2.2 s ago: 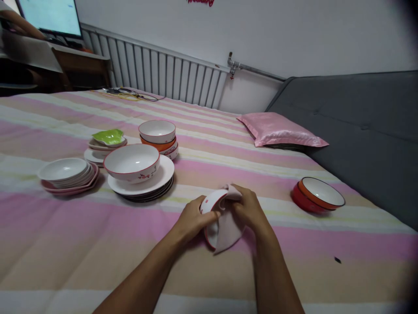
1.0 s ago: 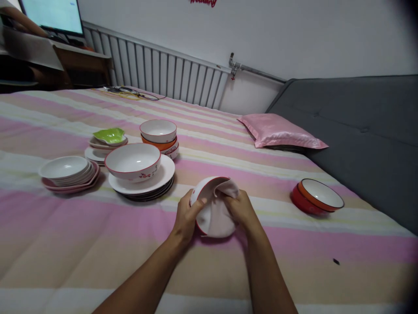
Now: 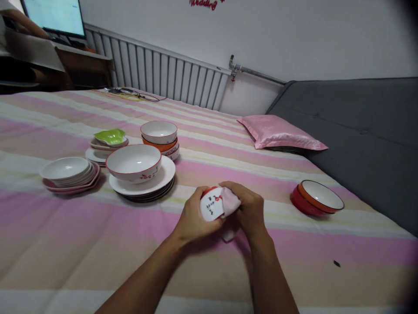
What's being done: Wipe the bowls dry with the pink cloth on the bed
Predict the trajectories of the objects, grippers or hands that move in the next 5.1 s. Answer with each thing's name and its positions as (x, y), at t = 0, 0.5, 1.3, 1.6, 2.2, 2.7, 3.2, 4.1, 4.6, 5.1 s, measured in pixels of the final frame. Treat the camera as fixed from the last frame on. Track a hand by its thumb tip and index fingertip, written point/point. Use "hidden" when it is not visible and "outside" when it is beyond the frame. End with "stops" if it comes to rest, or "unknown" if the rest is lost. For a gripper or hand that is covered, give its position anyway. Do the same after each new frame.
white bowl with red rim and floral print: (215, 207) (213, 207) (216, 207) (216, 205) (212, 207) (214, 205) (206, 202) (199, 194) (202, 193) (203, 194)
pink cloth: (230, 207) (227, 204) (231, 196) (232, 194) (223, 203) (220, 218) (220, 201) (212, 196) (213, 202) (212, 202)
left hand: (222, 218)/(214, 193) (217, 219)/(215, 196) (214, 217)/(211, 195) (217, 214)/(211, 193) (216, 218)/(213, 194) (212, 212)/(209, 194) (198, 195)/(199, 192) (194, 188)/(194, 188) stops
right hand: (231, 199)/(218, 187) (221, 205)/(213, 191) (226, 205)/(215, 194) (227, 204)/(218, 192) (220, 203)/(210, 191) (226, 204)/(216, 196) (218, 198)/(222, 182) (200, 206)/(198, 216) (195, 230)/(191, 230) (198, 213)/(197, 234)

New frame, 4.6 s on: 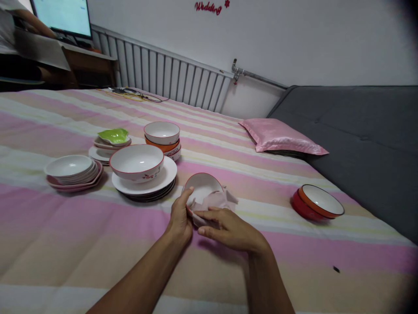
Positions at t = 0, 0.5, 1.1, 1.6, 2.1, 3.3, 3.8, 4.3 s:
white bowl with red rim and floral print: (203, 194) (204, 195) (204, 195) (210, 197) (207, 194) (203, 196) (212, 204) (217, 222)
pink cloth: (214, 203) (214, 204) (220, 197) (223, 198) (215, 201) (221, 210) (229, 214) (217, 191)
left hand: (196, 187)/(198, 187) (197, 188)/(197, 188) (205, 193)/(197, 193) (208, 197)/(200, 195) (203, 192)/(195, 197) (195, 188)/(194, 186) (204, 194)/(203, 191) (215, 206)/(212, 201)
right hand: (197, 230)/(192, 231) (199, 214)/(198, 235) (199, 210)/(199, 195) (204, 205)/(195, 194) (200, 216)/(206, 231) (220, 197)/(214, 180) (231, 188)/(223, 187) (222, 195)/(212, 195)

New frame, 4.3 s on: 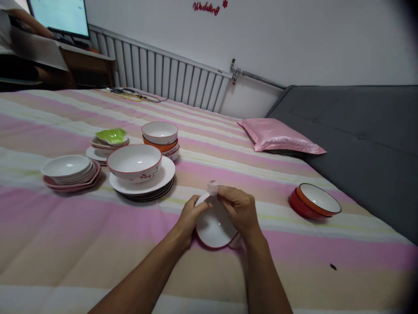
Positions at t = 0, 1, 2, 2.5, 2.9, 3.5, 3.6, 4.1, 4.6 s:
white bowl with red rim and floral print: (215, 222) (207, 203) (207, 193) (208, 213) (208, 210) (202, 199) (200, 198) (195, 193) (187, 187)
pink cloth: (214, 190) (227, 214) (221, 223) (217, 191) (224, 188) (224, 222) (223, 222) (220, 208) (217, 218)
left hand: (212, 205)/(210, 200) (198, 196)/(197, 192) (204, 195)/(193, 181) (209, 205)/(210, 193) (207, 203)/(210, 189) (192, 194)/(194, 182) (189, 193)/(191, 182) (184, 192)/(182, 176) (172, 184)/(177, 174)
right hand: (220, 195)/(210, 195) (226, 188)/(220, 183) (220, 192)/(221, 204) (222, 193)/(213, 186) (226, 191)/(218, 191) (221, 191)/(217, 202) (218, 192)/(217, 206) (208, 201)/(215, 218) (215, 211)/(220, 215)

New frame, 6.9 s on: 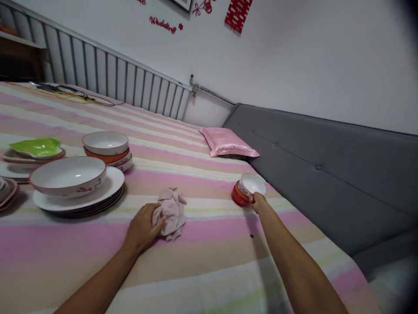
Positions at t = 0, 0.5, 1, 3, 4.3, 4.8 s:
pink cloth: (170, 213) (170, 213) (168, 217) (180, 233) (153, 185) (160, 183)
white bowl with red rim and floral print: (69, 177) (69, 177) (69, 177) (153, 201) (150, 208) (148, 205)
left hand: (164, 216)/(161, 208) (164, 215)/(161, 210) (162, 219)/(160, 211) (155, 200)/(159, 197) (145, 196)/(151, 195) (138, 195)/(146, 193)
right hand: (251, 186)/(250, 188) (249, 187)/(248, 189) (227, 194)/(225, 199) (200, 212)/(189, 217) (153, 187)/(153, 186) (159, 185)/(157, 186)

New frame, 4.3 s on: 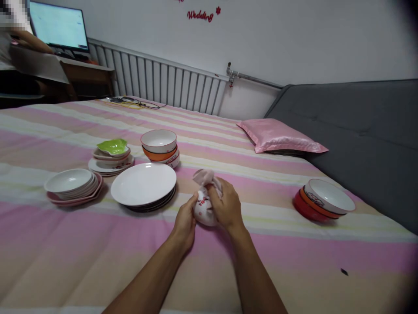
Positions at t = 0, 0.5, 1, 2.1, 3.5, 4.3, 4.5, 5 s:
pink cloth: (209, 181) (215, 180) (185, 202) (225, 192) (215, 188) (197, 192) (208, 189) (217, 184)
white bowl with red rim and floral print: (206, 208) (204, 203) hidden (210, 206) (200, 199) (200, 188) (201, 196) (205, 204)
left hand: (200, 193)/(205, 192) (193, 191)/(200, 189) (197, 192)/(204, 190) (197, 193)/(204, 195) (200, 193)/(195, 188) (195, 194)/(200, 193) (197, 190)/(201, 189) (211, 212)/(201, 185)
right hand: (210, 185)/(208, 182) (215, 183)/(211, 182) (175, 211)/(177, 197) (226, 178)/(217, 184) (213, 186)/(211, 183) (202, 198)/(201, 177) (211, 189)/(214, 173) (214, 188)/(211, 180)

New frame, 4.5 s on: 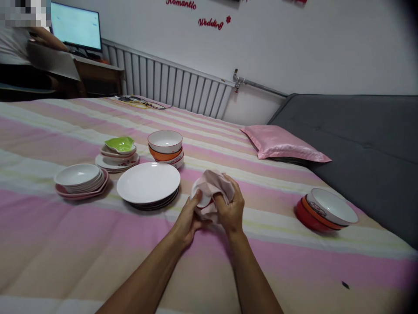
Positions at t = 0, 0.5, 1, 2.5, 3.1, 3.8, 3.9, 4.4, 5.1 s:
pink cloth: (213, 191) (222, 187) (236, 183) hidden (221, 188) (234, 186) stops
white bowl with red rim and floral print: (205, 197) (209, 205) (218, 204) (219, 203) (213, 209) (217, 207) (215, 209) (218, 209) (219, 210)
left hand: (202, 192)/(206, 191) (215, 214)/(205, 187) (221, 223)/(207, 192) (218, 217)/(209, 189) (215, 222)/(215, 192) (220, 219)/(212, 190) (219, 221)/(213, 189) (221, 225)/(207, 190) (225, 225)/(216, 193)
right hand: (216, 191)/(219, 176) (219, 190)/(216, 182) (232, 185)/(227, 186) unknown

